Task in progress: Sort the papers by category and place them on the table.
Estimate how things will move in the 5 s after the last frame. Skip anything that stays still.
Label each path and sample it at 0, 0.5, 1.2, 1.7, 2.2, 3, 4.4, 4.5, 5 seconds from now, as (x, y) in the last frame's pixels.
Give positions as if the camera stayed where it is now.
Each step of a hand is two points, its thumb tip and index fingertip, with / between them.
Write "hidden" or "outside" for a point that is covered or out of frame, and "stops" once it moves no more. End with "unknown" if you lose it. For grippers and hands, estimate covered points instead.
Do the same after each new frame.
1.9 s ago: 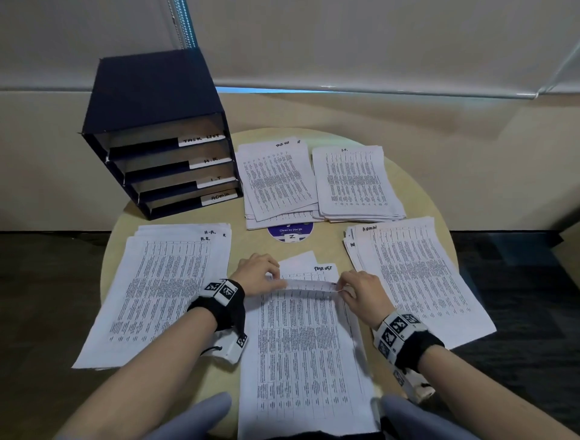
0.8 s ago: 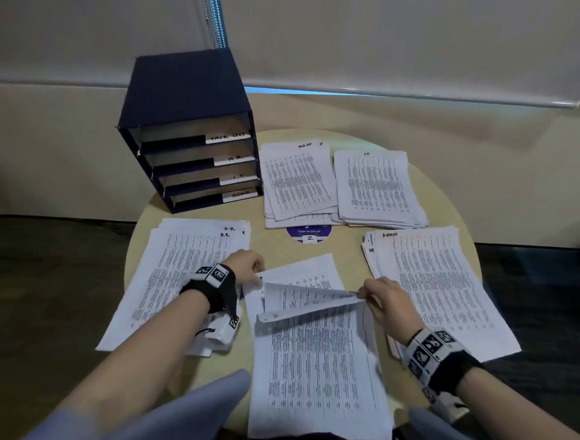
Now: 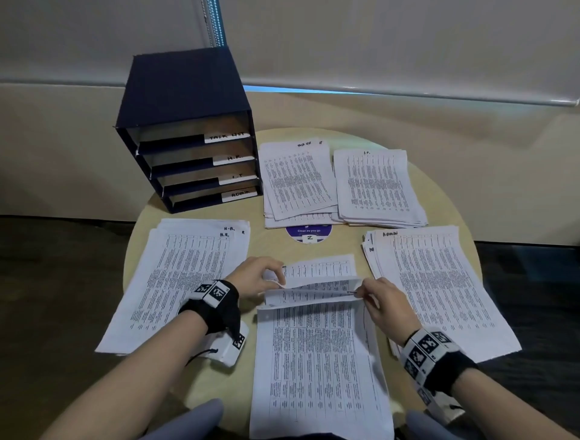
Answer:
few printed sheets marked Task List: (319, 358) (318, 359) (323, 288) (314, 201) (305, 209) (299, 169) hidden hidden hidden
few printed sheets marked Admin: (319, 267) (319, 267) (319, 267) (319, 267) (319, 267) (319, 267) (322, 325) (320, 333) (355, 282)
left hand: (281, 287)/(283, 286) (276, 287)/(284, 286) (283, 224)/(276, 220) (275, 190)/(270, 177) (284, 228)/(268, 214) (288, 275)/(286, 256) (280, 269)/(275, 262) (285, 267)/(269, 258) (308, 233)/(303, 218)
right hand: (364, 299)/(359, 301) (362, 298)/(357, 301) (379, 237)/(383, 218) (358, 167)/(359, 156) (338, 235)/(344, 224) (340, 198)/(350, 184) (379, 284)/(374, 263) (367, 293)/(367, 263) (386, 271)/(390, 260)

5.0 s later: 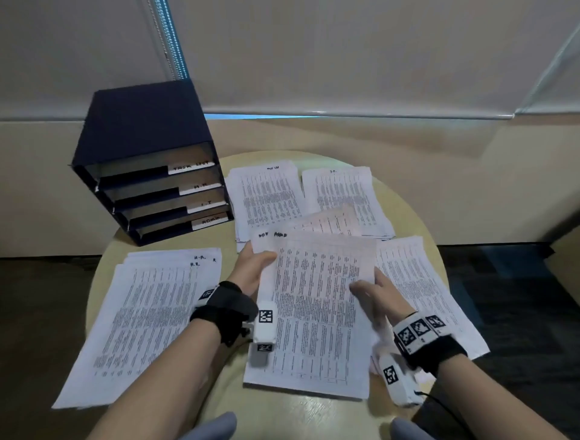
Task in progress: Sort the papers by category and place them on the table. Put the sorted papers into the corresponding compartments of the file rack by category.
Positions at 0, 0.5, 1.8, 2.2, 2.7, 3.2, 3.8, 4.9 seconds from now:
few printed sheets marked Admin: (313, 308) (391, 308) hidden hidden hidden hidden hidden hidden
paper stack marked Admin: (421, 290) (421, 290) (291, 235) (277, 244) (281, 246) (281, 240) (236, 227) (176, 219)
left hand: (277, 257)/(272, 241) (354, 291)/(340, 294) (254, 231)/(249, 220) (257, 232)/(241, 218) (255, 238)/(247, 227) (258, 250)/(257, 243) (216, 266)/(212, 247) (148, 257)/(150, 251)
right hand: (354, 289)/(357, 277) (424, 295)/(445, 283) (327, 239)/(323, 226) (314, 211)/(329, 210) (338, 214)/(336, 177) (339, 216)/(350, 190) (295, 246)/(289, 245) (234, 255)/(232, 255)

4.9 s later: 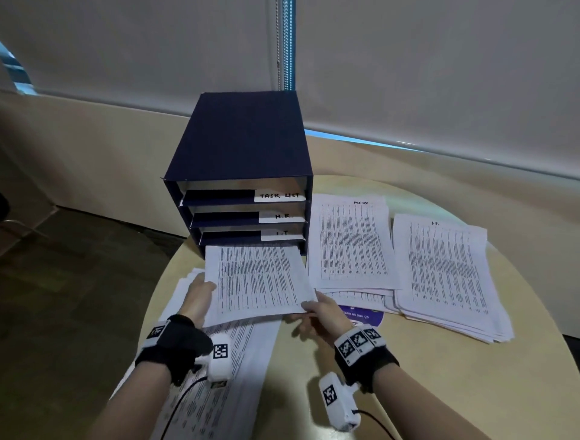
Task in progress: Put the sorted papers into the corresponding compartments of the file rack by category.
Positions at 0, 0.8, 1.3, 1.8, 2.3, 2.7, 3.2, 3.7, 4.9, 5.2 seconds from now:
paper stack marked H.R.: (222, 381) (222, 381) (201, 370) (292, 417) (342, 394) (385, 374) (377, 366) (379, 345) (250, 295) (247, 274)
left hand: (213, 284)/(215, 273) (250, 251)/(251, 250) (185, 318)/(160, 315) (254, 352)/(227, 343) (291, 313)/(287, 298) (317, 319)/(305, 309) (314, 301)/(308, 286) (315, 312)/(311, 302) (202, 310)/(209, 297) (199, 271)/(209, 264)
right hand: (303, 308)/(299, 305) (308, 312)/(307, 309) (286, 355)/(287, 352) (329, 371)/(336, 368) (393, 362)/(387, 327) (420, 315)/(439, 292) (445, 309)/(451, 283) (444, 308)/(437, 304) (306, 280)/(303, 273) (301, 283)/(301, 281)

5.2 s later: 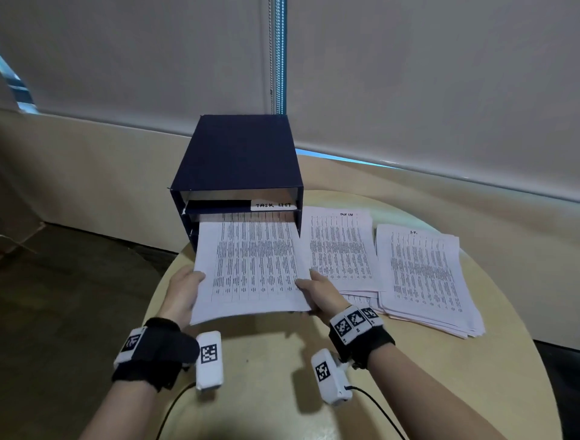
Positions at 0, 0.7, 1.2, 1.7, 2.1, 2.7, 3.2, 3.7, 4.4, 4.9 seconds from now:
paper stack marked Task List: (340, 252) (340, 252) (348, 244) (361, 247) (391, 277) (395, 328) (389, 376) (386, 361) (291, 289) (255, 262)
left hand: (200, 273)/(209, 267) (251, 221)/(247, 216) (321, 284)/(295, 274) (314, 263)/(306, 261) (293, 259)/(293, 256) (318, 286)/(312, 266) (320, 285)/(305, 268) (315, 298)/(314, 286) (234, 282)/(237, 271) (202, 260)/(211, 256)
right hand: (293, 283)/(293, 282) (351, 293)/(347, 298) (392, 324)/(384, 327) (393, 335)/(386, 336) (387, 291)/(371, 301) (383, 302)/(390, 288) (410, 290)/(401, 261) (424, 301)/(438, 272) (324, 267)/(328, 250) (299, 283)/(292, 273)

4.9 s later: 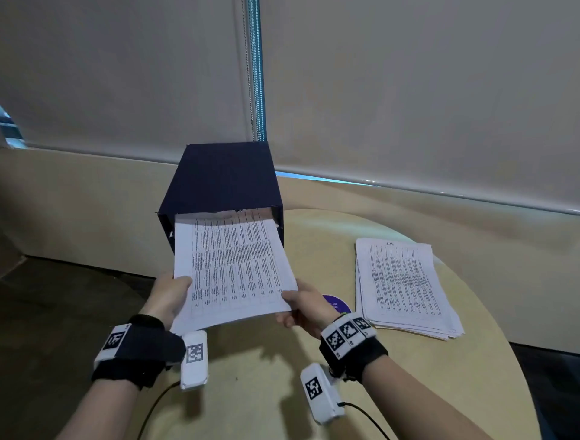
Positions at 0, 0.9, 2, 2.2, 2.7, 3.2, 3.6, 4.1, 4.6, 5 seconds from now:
paper stack marked I.T.: (404, 287) (404, 287) (377, 321) (364, 335) (344, 315) (330, 322) (329, 320) (337, 314) (312, 317) (242, 321)
left hand: (189, 278)/(198, 275) (245, 223)/(249, 215) (327, 337)/(329, 345) (306, 349)/(309, 352) (303, 311)/(309, 294) (299, 302)/(283, 285) (290, 300)/(292, 292) (288, 302)/(287, 293) (267, 329)/(264, 316) (196, 341)/(199, 327)
right hand: (282, 295)/(275, 286) (400, 303)/(396, 305) (403, 337)/(408, 344) (400, 368)/(397, 350) (374, 349)/(365, 338) (385, 303)/(398, 275) (399, 310)/(378, 287) (385, 304)/(382, 295) (354, 322)/(349, 323) (285, 314)/(281, 308)

